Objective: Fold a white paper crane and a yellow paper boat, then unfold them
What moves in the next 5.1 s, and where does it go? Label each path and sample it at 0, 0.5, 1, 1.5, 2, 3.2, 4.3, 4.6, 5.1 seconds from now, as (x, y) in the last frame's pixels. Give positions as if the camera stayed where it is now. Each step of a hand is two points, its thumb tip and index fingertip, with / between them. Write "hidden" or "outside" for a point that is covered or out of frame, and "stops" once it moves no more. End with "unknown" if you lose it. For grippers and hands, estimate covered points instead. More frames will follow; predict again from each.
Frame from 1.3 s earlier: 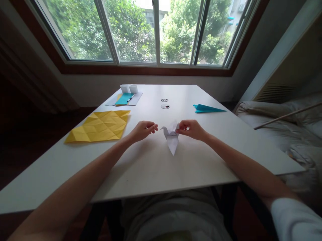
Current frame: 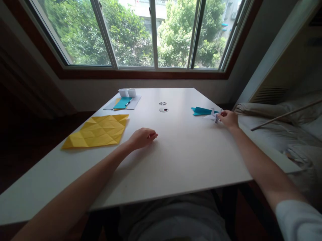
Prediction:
creased yellow paper sheet: (99, 132) (99, 132) (99, 132) (96, 131) (134, 133) (167, 149) (172, 145) (170, 138) (169, 136)
left hand: (157, 135)/(153, 141) (157, 135)/(152, 140) (149, 131)/(147, 132) (107, 129)/(105, 128) (140, 136)/(139, 134) (164, 141)/(159, 129) (148, 141)/(146, 130) (156, 131)/(156, 130) (156, 134)/(156, 129)
right hand: (217, 115)/(220, 115) (218, 114)/(221, 115) (204, 115)/(206, 116) (184, 133)/(184, 134) (183, 134)/(184, 135) (177, 143)/(174, 132) (190, 146)/(187, 126) (187, 140)/(185, 127) (186, 133)/(186, 130)

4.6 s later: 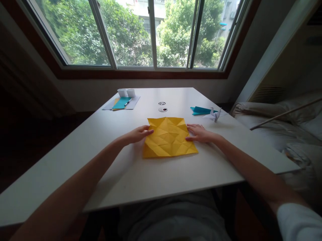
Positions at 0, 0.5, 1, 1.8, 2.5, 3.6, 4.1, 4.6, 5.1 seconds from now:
creased yellow paper sheet: (169, 137) (168, 136) (170, 133) (171, 144) (170, 144) (169, 144) (170, 142) (170, 138) (170, 147)
left hand: (155, 131)/(154, 130) (155, 134)/(155, 128) (153, 133)/(153, 132) (147, 137)/(154, 137) (164, 144)/(168, 141) (159, 153)/(159, 135) (151, 149)/(151, 131) (158, 145)/(158, 145) (159, 137)/(157, 132)
right hand: (185, 139)/(184, 127) (184, 132)/(185, 130) (188, 131)/(186, 129) (192, 131)/(187, 133) (177, 143)/(171, 137) (182, 151)/(177, 132) (188, 147)/(182, 129) (180, 139)/(176, 138) (180, 148)/(170, 144)

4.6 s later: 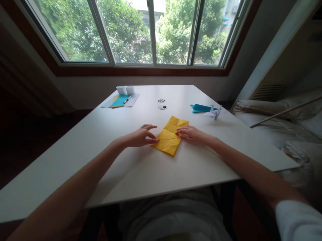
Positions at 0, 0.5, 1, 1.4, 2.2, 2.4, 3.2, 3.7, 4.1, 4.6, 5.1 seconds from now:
creased yellow paper sheet: (170, 136) (169, 145) (170, 140) (172, 141) (175, 150) (174, 150) (171, 149) (173, 148) (172, 147) (171, 144) (169, 145)
left hand: (157, 143)/(157, 142) (158, 135)/(157, 130) (160, 137)/(160, 130) (160, 138)/(160, 137) (161, 142)/(164, 143) (159, 143)/(164, 144) (171, 154)/(169, 137) (167, 162)/(164, 137) (162, 158)/(159, 133) (156, 159)/(163, 135) (158, 159)/(164, 136)
right hand: (180, 136)/(175, 136) (179, 146)/(170, 142) (178, 140)/(178, 122) (180, 137)/(180, 136) (182, 138)/(178, 140) (184, 138)/(178, 142) (174, 156)/(169, 137) (182, 160)/(177, 133) (191, 160)/(178, 131) (184, 143)/(177, 135) (184, 146)/(176, 137)

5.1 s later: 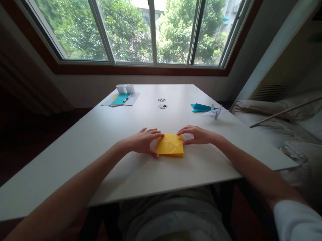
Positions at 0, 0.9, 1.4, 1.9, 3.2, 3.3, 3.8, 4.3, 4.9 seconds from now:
creased yellow paper sheet: (170, 145) (171, 141) (171, 143) (168, 142) (170, 136) (171, 134) (168, 137) (172, 141) (169, 137)
left hand: (158, 158)/(165, 135) (160, 141)/(164, 138) (162, 145)/(165, 136) (166, 139)/(167, 138) (166, 133)/(165, 132) stops
right hand: (184, 145)/(177, 136) (184, 133)/(180, 133) (184, 133)/(180, 134) (181, 139)/(178, 138) (179, 132)/(181, 134) (180, 130)/(182, 133) (178, 130)/(179, 131) (190, 118)/(188, 118) (189, 126)/(192, 122)

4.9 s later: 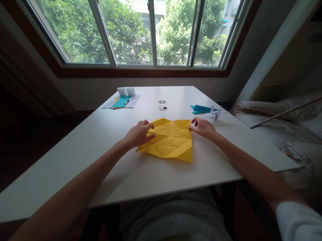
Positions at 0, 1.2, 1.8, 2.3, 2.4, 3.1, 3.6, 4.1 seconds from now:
left hand: (156, 135)/(154, 129) (145, 137)/(145, 132) (144, 136)/(143, 134) (144, 131)/(144, 132) (144, 132)/(144, 134) (162, 140)/(163, 139) (171, 155)/(168, 135) unknown
right hand: (189, 127)/(191, 124) (189, 136)/(186, 127) (191, 137)/(189, 131) (194, 130)/(191, 132) (195, 130)/(191, 132) (183, 134)/(181, 132) (173, 155)/(171, 135) (175, 159)/(169, 134)

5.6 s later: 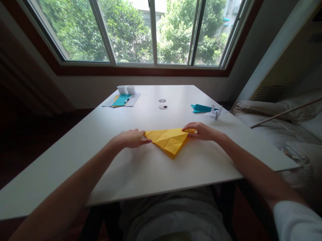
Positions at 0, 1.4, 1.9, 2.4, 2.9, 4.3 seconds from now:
creased yellow paper sheet: (170, 141) (167, 139) (166, 137) (165, 135) (167, 131) (172, 140)
left hand: (153, 140)/(146, 135) (155, 139)/(156, 133) (147, 136)/(144, 123) (143, 132)/(141, 132) (143, 129)/(141, 129) (155, 137)/(164, 134)
right hand: (188, 135)/(182, 131) (183, 139)/(181, 138) (187, 134)/(185, 123) (190, 130)/(189, 129) (193, 127)/(194, 127) (187, 131)/(183, 128)

